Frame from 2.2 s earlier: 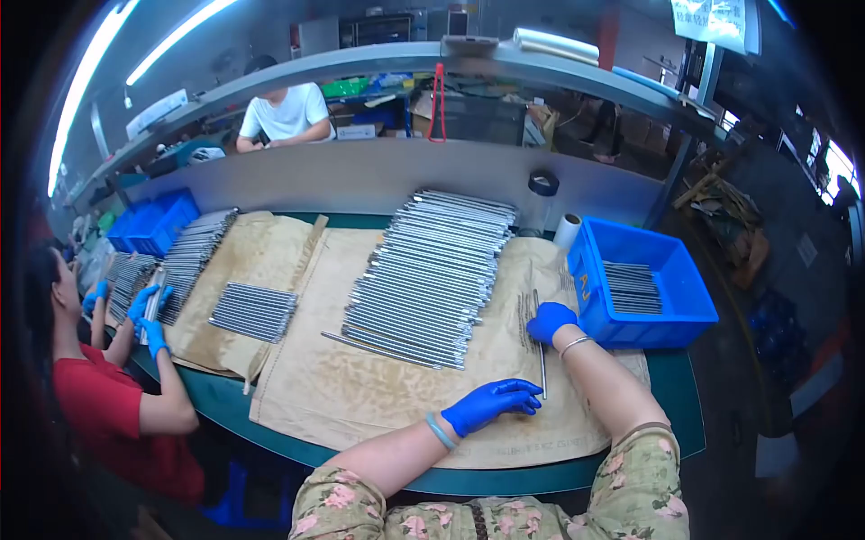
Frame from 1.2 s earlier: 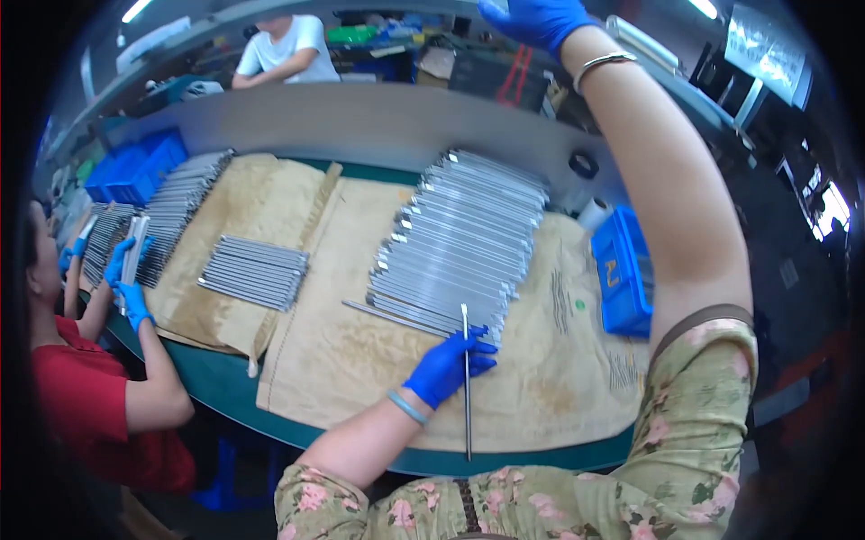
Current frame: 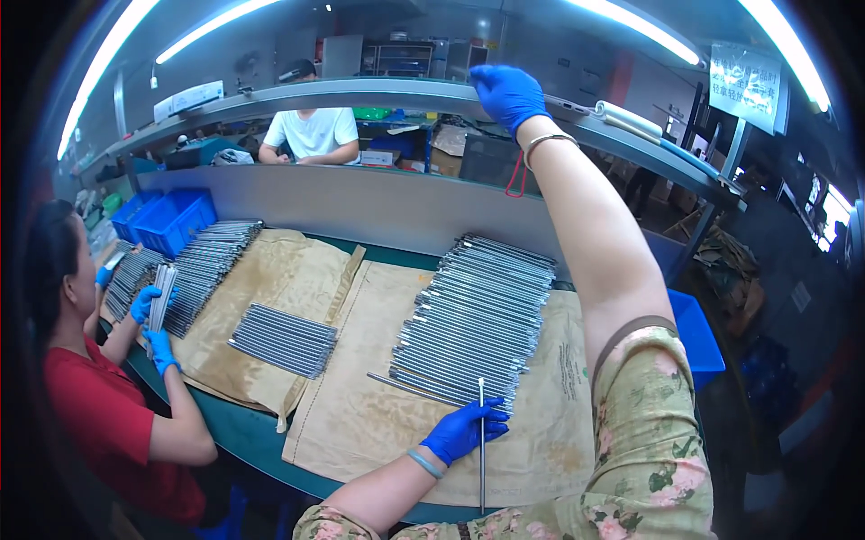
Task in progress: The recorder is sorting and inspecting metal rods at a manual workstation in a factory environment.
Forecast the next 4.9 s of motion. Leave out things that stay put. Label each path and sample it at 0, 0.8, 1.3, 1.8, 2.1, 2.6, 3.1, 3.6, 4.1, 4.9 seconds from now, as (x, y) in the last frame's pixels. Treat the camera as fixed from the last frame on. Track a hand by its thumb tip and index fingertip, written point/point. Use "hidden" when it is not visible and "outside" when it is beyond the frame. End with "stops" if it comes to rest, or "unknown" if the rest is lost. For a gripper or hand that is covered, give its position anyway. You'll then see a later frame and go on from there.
steel rod with notched end: (482, 448) (573, 440) (575, 420) (567, 421) (567, 415) (558, 405) stops
flat dark metal blade: hidden (599, 393) (598, 392) (594, 394) (596, 374) (580, 371) (578, 372) (581, 367) (580, 375) (582, 375)
left hand: (486, 405)/(502, 401) (581, 413)/(581, 407) (578, 396)/(579, 392) (571, 398)/(573, 393) (572, 391)/(573, 389) (562, 387)/(563, 388) stops
right hand: (472, 83)/(473, 76) (599, 393)/(593, 386) (595, 392)/(589, 386) (589, 402)/(584, 396) (588, 383)/(585, 377) (571, 378)/(569, 371) (569, 380)/(567, 374) (571, 375)/(570, 369) (570, 382)/(568, 377) (571, 383)/(570, 377)

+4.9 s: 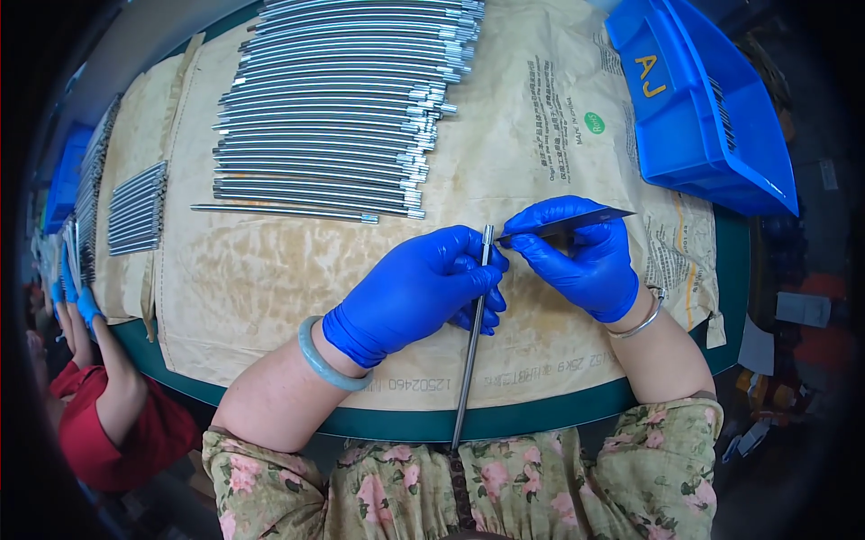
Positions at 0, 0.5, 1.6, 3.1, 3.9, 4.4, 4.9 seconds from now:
flat dark metal blade: (565, 224) (572, 217) (569, 224) (564, 222) (568, 210) (590, 208) (564, 222)
right hand: (522, 249)/(516, 226) (526, 237)/(525, 209) (523, 242)/(518, 224) (521, 241)/(515, 221) (533, 237)/(528, 232) (547, 231)/(542, 214) (522, 249)/(516, 225)

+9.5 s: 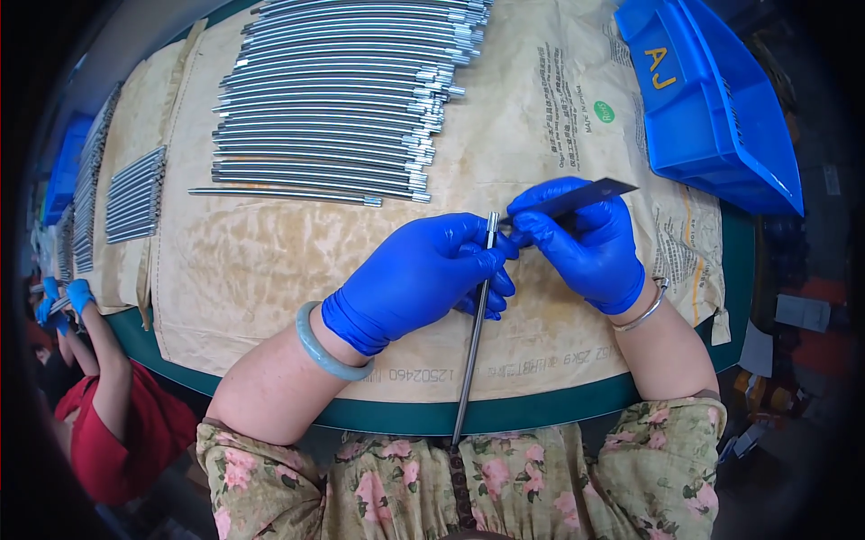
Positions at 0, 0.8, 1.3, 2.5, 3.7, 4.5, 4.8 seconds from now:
steel rod with notched end: (478, 333) (476, 339) (478, 335) (462, 341) (467, 345) (464, 338) (464, 338)
flat dark metal blade: (568, 201) (573, 216) (587, 207) (542, 315) (578, 204) (561, 217) (559, 218)
right hand: (527, 224)/(519, 212) (534, 243)/(531, 226) (547, 236)/(535, 224) (518, 293)/(533, 283) (531, 230)/(528, 210) (515, 245)/(513, 220) (514, 242)/(512, 217)

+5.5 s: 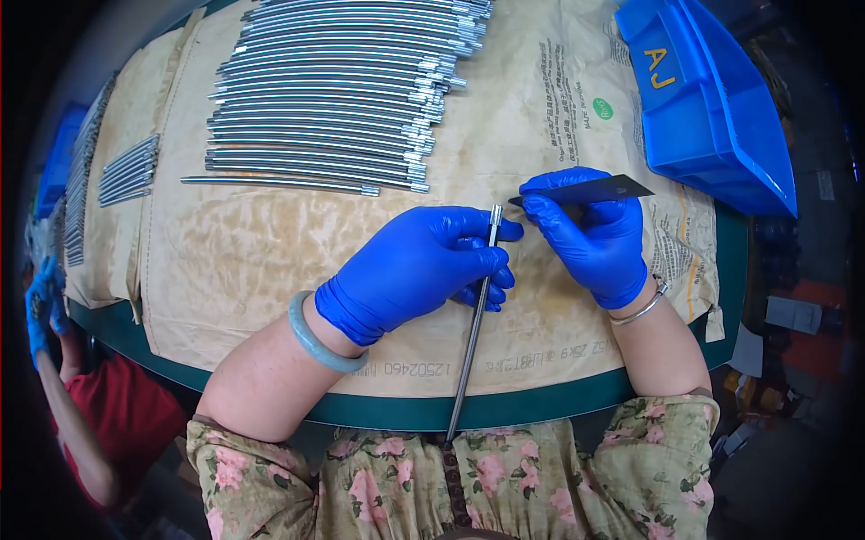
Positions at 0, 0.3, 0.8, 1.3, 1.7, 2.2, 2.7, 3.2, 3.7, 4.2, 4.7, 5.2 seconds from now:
flat dark metal blade: (581, 193) (578, 211) (584, 199) (575, 191) (593, 192) (567, 198) (589, 195) (570, 211) (568, 214) (582, 194) (583, 199) (568, 205)
right hand: (534, 209)/(532, 190) (530, 232)/(530, 210) (535, 221)/(536, 198) (531, 210)/(530, 191) (545, 209)/(544, 186) (536, 226)/(535, 224) (545, 215)/(544, 203) (521, 230)/(522, 214) (521, 228)/(519, 218) (534, 206)/(531, 196) (536, 218)/(532, 208) (534, 237)/(533, 228)

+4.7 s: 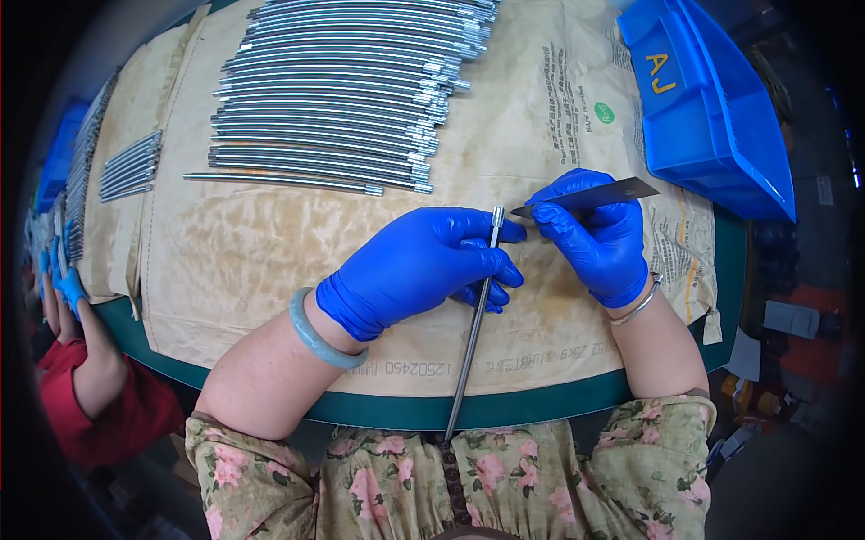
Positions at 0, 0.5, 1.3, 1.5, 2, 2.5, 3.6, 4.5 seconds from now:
flat dark metal blade: (585, 198) (571, 204) (586, 204) (571, 182) (580, 207) (589, 191) (570, 209) (565, 205)
left hand: (505, 256)/(520, 240) (515, 240)/(523, 239) (509, 258)/(518, 236) (508, 262)/(516, 240) (503, 269)/(507, 241) (506, 259)/(508, 242) (501, 250)/(512, 237) (494, 249)/(507, 237)
right hand: (540, 217)/(535, 207) (538, 235)/(536, 227) (553, 228)/(544, 223) (541, 216)/(536, 215) (553, 234)/(555, 228) (549, 211)/(546, 206) (525, 232)/(522, 210) (523, 227)/(519, 208)

